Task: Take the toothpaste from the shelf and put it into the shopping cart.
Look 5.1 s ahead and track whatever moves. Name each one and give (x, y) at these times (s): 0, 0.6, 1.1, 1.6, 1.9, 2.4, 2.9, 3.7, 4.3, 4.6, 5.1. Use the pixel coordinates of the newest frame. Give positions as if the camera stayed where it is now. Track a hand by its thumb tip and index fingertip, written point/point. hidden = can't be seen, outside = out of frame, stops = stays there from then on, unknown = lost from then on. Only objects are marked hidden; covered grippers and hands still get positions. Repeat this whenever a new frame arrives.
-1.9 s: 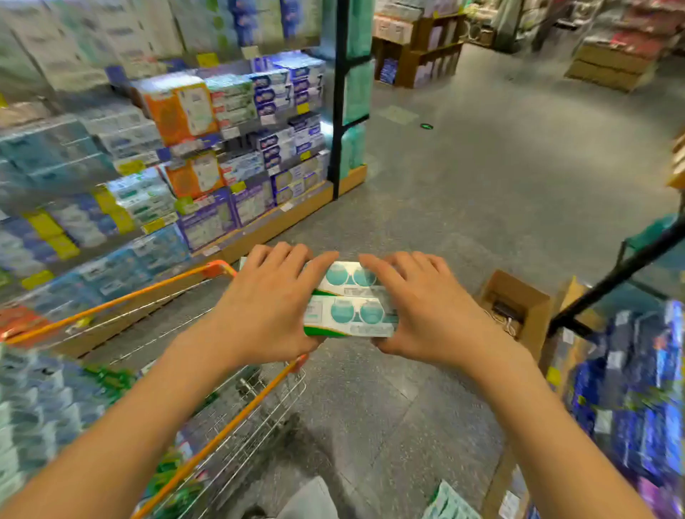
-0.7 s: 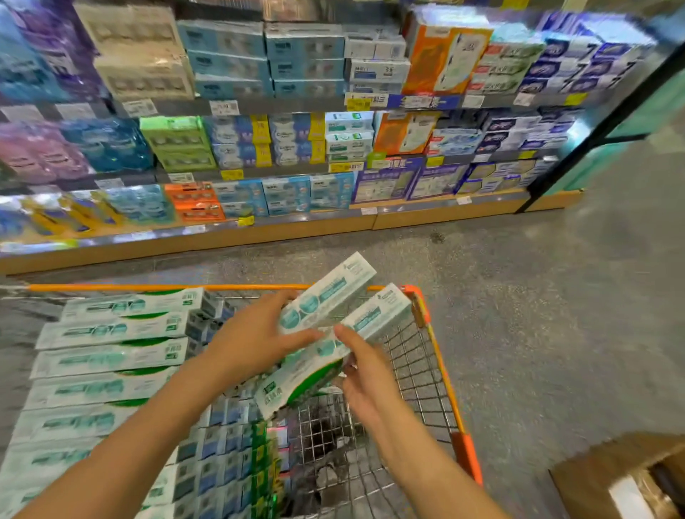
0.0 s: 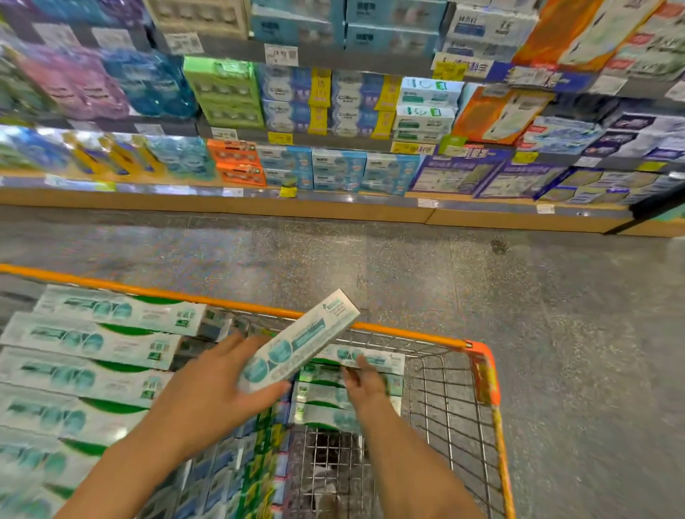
white and green toothpaste box: (294, 345) (394, 389) (353, 392) (344, 380) (333, 413) stops
left hand: (281, 396)/(278, 322) (376, 420)/(366, 335) (293, 381)/(292, 315) (278, 397)/(284, 335) (306, 426)/(312, 346) outside unknown
right hand: (350, 359)/(345, 361) (365, 369)/(362, 346) (357, 385)/(353, 392) (348, 388)/(351, 390) (367, 380)/(393, 357) outside unknown

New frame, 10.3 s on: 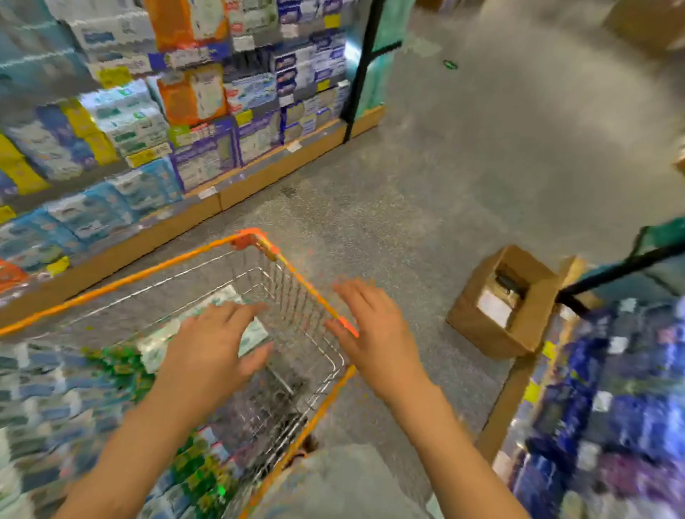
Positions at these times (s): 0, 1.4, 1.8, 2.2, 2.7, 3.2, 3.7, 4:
white and green toothpaste box: hidden (465, 490) (453, 491) (473, 455) outside outside hidden hidden
white and green toothpaste box: hidden (472, 497) (463, 498) (484, 454) outside hidden hidden hidden
left hand: (270, 347)/(257, 323) (483, 463)/(483, 458) (466, 477)/(465, 474) (482, 429)/(474, 420) outside/(667, 239) unknown

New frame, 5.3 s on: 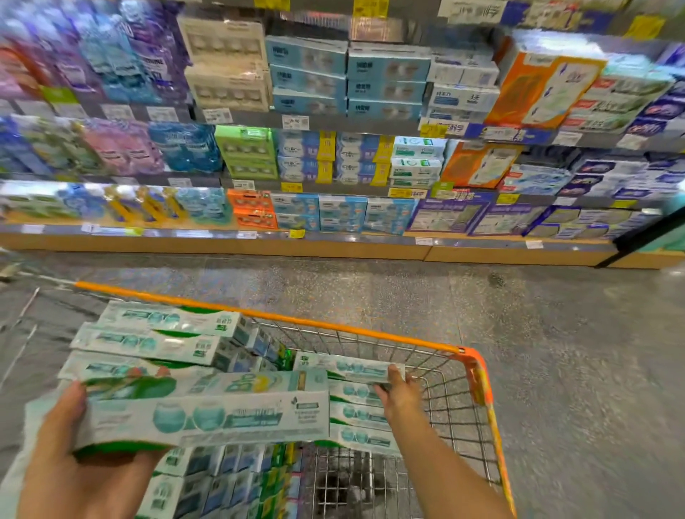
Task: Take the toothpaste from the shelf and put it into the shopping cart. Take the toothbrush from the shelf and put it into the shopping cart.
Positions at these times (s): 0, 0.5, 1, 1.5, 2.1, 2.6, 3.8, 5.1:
white and green toothpaste box: (187, 412) (252, 410) (381, 400) (350, 390) (343, 392) (343, 392) hidden hidden
left hand: outside (166, 363)/(190, 350) (245, 366)/(241, 359) (203, 417)/(232, 366) (196, 424)/(223, 372) (4, 369)/outside unknown
right hand: (388, 371)/(400, 374) (399, 363)/(358, 362) (434, 417)/(428, 409) (384, 399)/(393, 400) (407, 385)/(424, 361) (406, 362)/(413, 307) unknown

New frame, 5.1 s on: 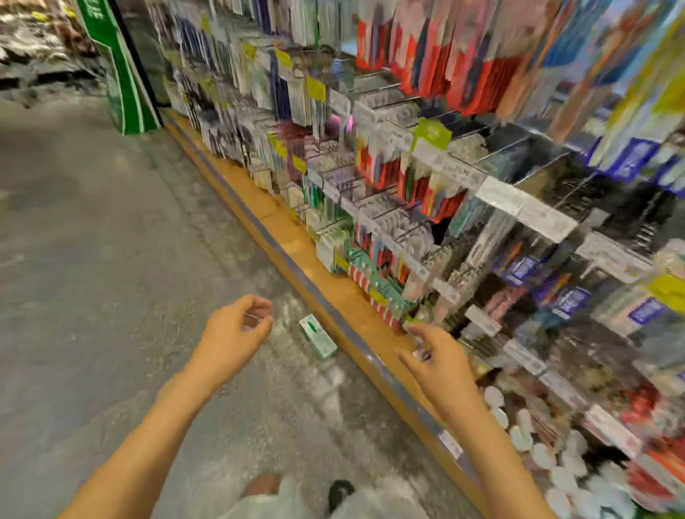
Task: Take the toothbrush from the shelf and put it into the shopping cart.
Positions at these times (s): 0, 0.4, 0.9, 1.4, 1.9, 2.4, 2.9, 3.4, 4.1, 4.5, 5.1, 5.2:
white and green toothpaste box: (314, 338) (314, 338) (314, 338) (315, 340) (313, 309) (380, 207) hidden hidden hidden hidden hidden hidden
white and green toothpaste box: (322, 334) (322, 334) (322, 334) (321, 333) (321, 300) (407, 191) hidden hidden hidden hidden hidden hidden
left hand: (269, 317)/(274, 310) (259, 240)/(264, 237) (291, 296)/(299, 291) (310, 337)/(329, 327) (306, 310)/(327, 291) (360, 212)/(422, 170) unknown
right hand: (394, 345)/(405, 321) (329, 266)/(341, 261) (322, 314)/(330, 312) (317, 348)/(332, 333) (313, 322)/(333, 308) (402, 242)/(450, 182) unknown

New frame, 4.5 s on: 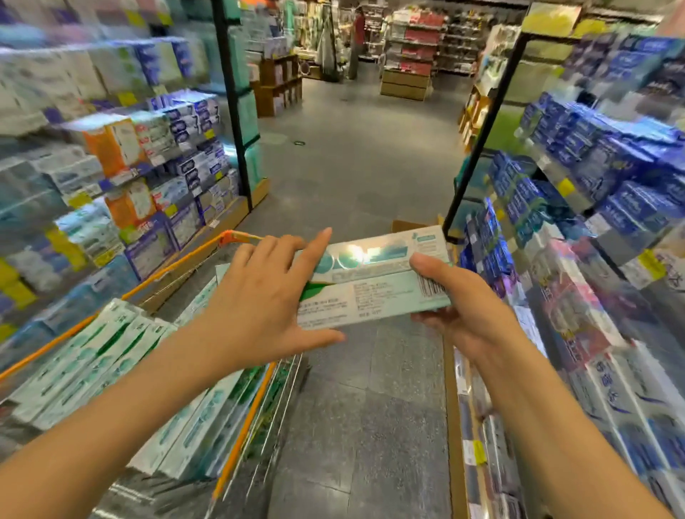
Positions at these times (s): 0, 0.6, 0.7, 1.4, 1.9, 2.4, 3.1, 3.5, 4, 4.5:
white and green toothpaste box: (342, 303) (311, 229) (297, 234) (224, 230) (225, 296) (225, 314) (242, 258) (222, 290) (233, 296) (221, 282)
white and green toothpaste box: (335, 263) (286, 213) (269, 221) (155, 231) (149, 268) (150, 262) (162, 261) (170, 265) (159, 276) (156, 260)
left hand: (344, 329)/(320, 237) (306, 213)/(283, 216) (294, 227)/(269, 226) (179, 232)/(160, 227) (177, 253)/(148, 272) (169, 245)/(147, 270) (183, 246)/(162, 266) (188, 253)/(163, 265) (177, 270)/(155, 274) (176, 243)/(158, 267)
right hand: (410, 263)/(402, 268) (312, 186)/(301, 202) (291, 192)/(282, 205) (233, 202)/(234, 214) (235, 274)/(236, 280) (235, 291)/(242, 294) (264, 258)/(263, 284) (209, 319)/(207, 319) (222, 327)/(225, 329) (244, 292)/(237, 276)

